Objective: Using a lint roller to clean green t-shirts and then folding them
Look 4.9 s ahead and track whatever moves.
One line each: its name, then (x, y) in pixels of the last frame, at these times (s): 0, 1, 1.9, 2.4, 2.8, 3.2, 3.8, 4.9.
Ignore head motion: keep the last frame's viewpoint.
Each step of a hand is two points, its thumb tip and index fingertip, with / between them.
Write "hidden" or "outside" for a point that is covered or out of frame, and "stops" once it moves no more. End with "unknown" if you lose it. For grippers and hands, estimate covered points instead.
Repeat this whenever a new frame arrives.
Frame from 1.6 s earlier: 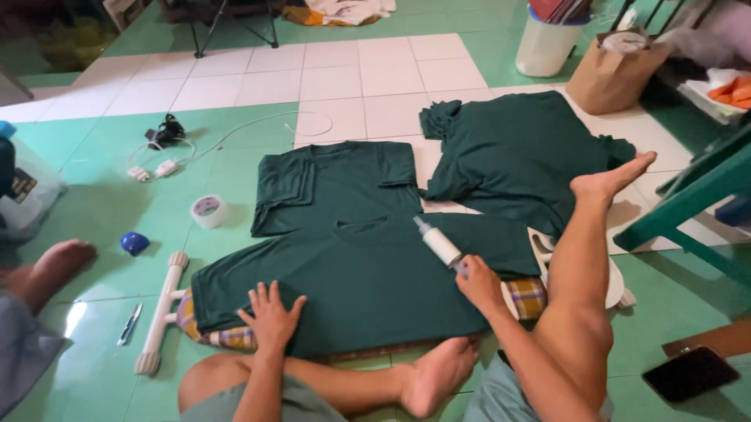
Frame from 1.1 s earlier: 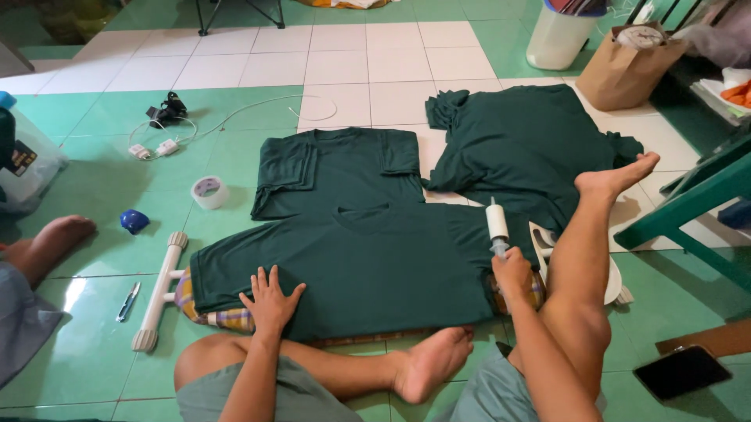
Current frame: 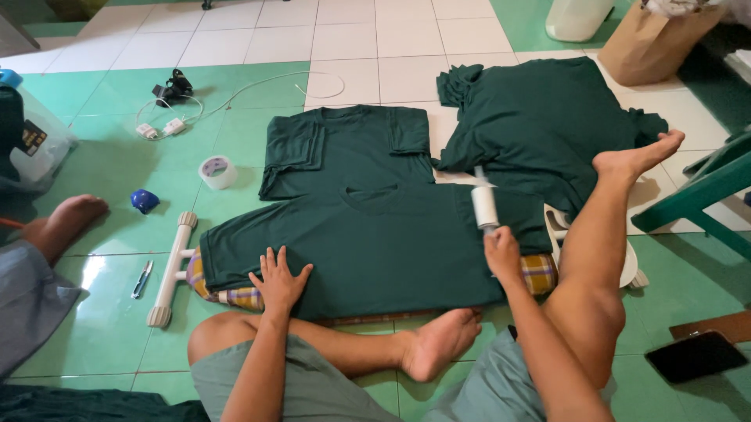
white lint roller with gray handle: (485, 207) (466, 212) (580, 198) (562, 205) (575, 208) (560, 207) (566, 204) (492, 214)
left hand: (312, 266)/(283, 248) (312, 265)/(285, 246) (311, 266)/(284, 247) (311, 265)/(284, 247) (311, 266)/(284, 248) (310, 266)/(284, 248) (310, 266)/(283, 247) (315, 269)/(266, 254)
right hand: (489, 234)/(495, 236) (475, 240)/(482, 241) (562, 230)/(566, 232) (534, 240)/(552, 242) (554, 245)/(559, 243) (538, 243)/(552, 244) (548, 244)/(559, 240) (495, 237)/(506, 243)

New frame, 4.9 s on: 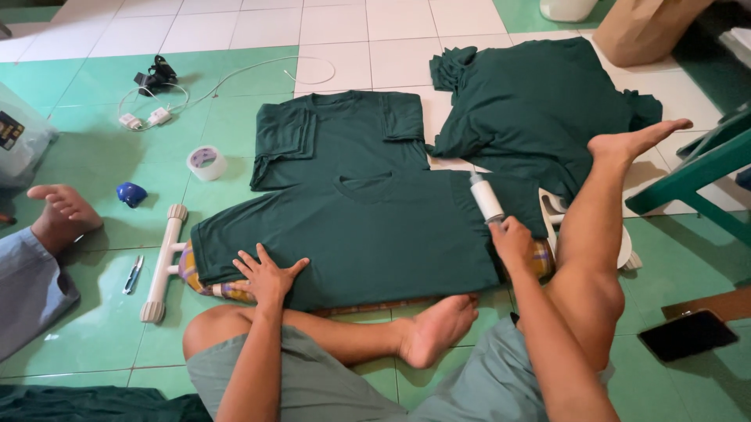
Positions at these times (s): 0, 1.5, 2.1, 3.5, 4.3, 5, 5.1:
white lint roller with gray handle: (487, 200) (511, 197) (557, 194) (505, 198) (403, 205) (314, 266) (312, 275)
left hand: (309, 260)/(258, 246) (307, 260)/(257, 246) (308, 259)/(259, 246) (308, 261)/(258, 245) (273, 206)/(258, 196) (263, 202)/(248, 203) (262, 202)/(248, 201)
right hand: (489, 224)/(501, 229) (512, 224)/(520, 224) (530, 212)/(551, 222) (499, 223)/(518, 224) (414, 232)/(422, 220) (346, 274)/(345, 267) (347, 279)/(342, 272)

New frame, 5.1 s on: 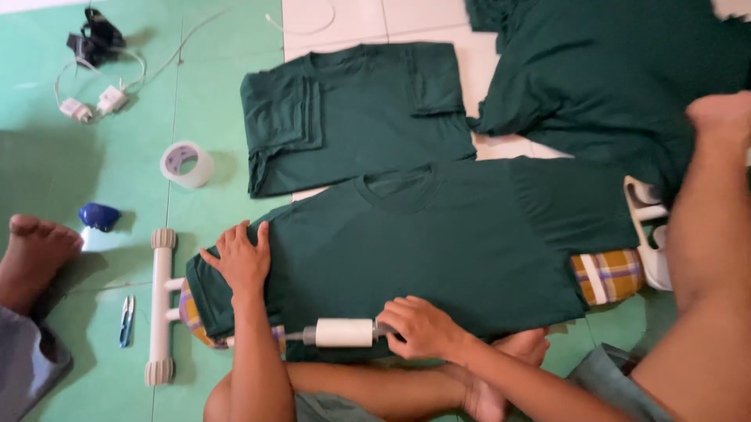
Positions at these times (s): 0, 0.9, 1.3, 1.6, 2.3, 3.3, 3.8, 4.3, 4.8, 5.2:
white lint roller with gray handle: (345, 333) (354, 287) (394, 234) (468, 204) (604, 191) (622, 193) (419, 224) (381, 223) (408, 210) (426, 212)
left hand: (265, 226)/(246, 224) (272, 243)/(243, 233) (288, 240)/(267, 222) (318, 232)/(289, 210) (319, 227)/(290, 209) (330, 231)/(307, 208) (323, 237)/(315, 212) (303, 224)/(283, 217) stops
right hand: (390, 334)/(383, 326) (385, 303)/(385, 295) (407, 269)/(411, 262) (478, 238)/(481, 236) (608, 229)/(619, 225) (620, 235)/(631, 231) (447, 262)/(449, 252) (411, 255)/(413, 243) (428, 259)/(432, 250) (441, 256)/(445, 251)

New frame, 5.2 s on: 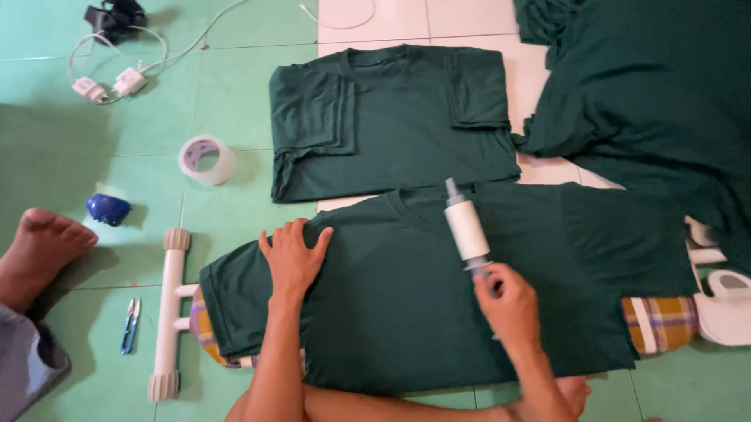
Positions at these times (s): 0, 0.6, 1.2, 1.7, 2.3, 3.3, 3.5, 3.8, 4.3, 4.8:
white lint roller with gray handle: (467, 231) (703, 221) (709, 249) stops
dark green t-shirt: (446, 288) (446, 288) (446, 288) (446, 270) (443, 269) (443, 264) (442, 264) (442, 266) (439, 260) (442, 259)
left hand: (329, 231)/(307, 225) (330, 230)/(308, 221) (499, 393)/(490, 356) (486, 356)/(486, 350) (475, 372)/(482, 332) (471, 328)/(470, 327) (472, 329)/(469, 325) (480, 361)/(472, 332) (472, 314)/(467, 317) (476, 334)/(469, 325)
right hand: (479, 279)/(484, 274) (694, 269)/(701, 269) (603, 321)/(601, 308) (523, 358)/(523, 350) (523, 342)/(520, 334) (522, 357)/(521, 340) (521, 346)/(518, 334) (518, 345)/(514, 334) (513, 371)/(513, 324) (520, 340)/(519, 327)

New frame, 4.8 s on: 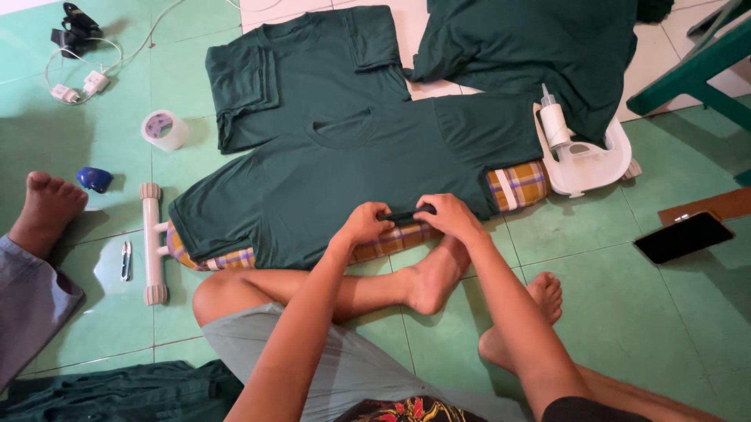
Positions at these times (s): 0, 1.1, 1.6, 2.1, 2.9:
dark green t-shirt: (530, 43) (530, 43) (530, 43) (530, 43) (538, 17)
left hand: (393, 226)/(388, 221) (398, 222)/(392, 226) (377, 208)/(380, 204) (312, 166)/(297, 144) (312, 165)/(298, 144)
right hand: (417, 216)/(417, 209) (497, 172)/(501, 171) (497, 163)/(497, 160) (438, 93)/(441, 93) (451, 64)/(450, 71)

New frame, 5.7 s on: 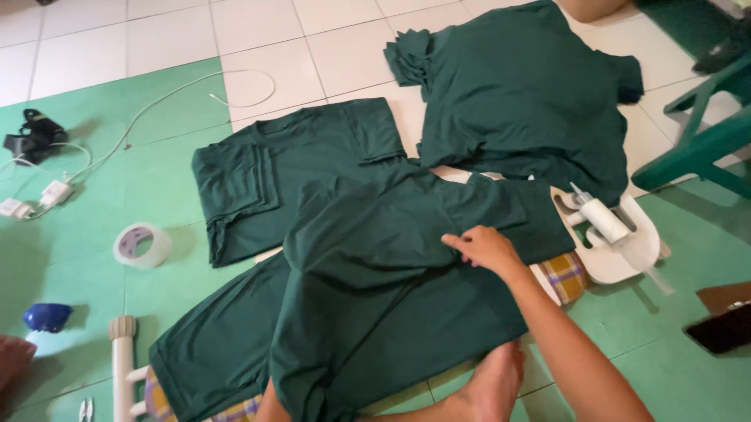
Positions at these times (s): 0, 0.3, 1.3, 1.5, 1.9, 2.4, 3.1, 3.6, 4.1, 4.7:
dark green t-shirt: (375, 270) (370, 270) (396, 306) (399, 305) (416, 322) (457, 348) (431, 205) (405, 320) (416, 344) (428, 404)
left hand: (238, 407)/(249, 391) (239, 356)/(250, 342) (289, 338)/(295, 339) (290, 316)/(282, 318) (165, 363)/(175, 348) (118, 376)/(89, 419) (59, 302)/(13, 343) (272, 420)/(260, 421) outside outside
right hand: (445, 237)/(462, 254) (466, 217)/(470, 208) (486, 269)/(489, 263) (489, 260)/(487, 253) (550, 168)/(562, 143) (620, 173)/(627, 152) (661, 65)/(677, 53) (564, 310)/(562, 308) (568, 325)/(587, 325) (586, 345)/(587, 336)

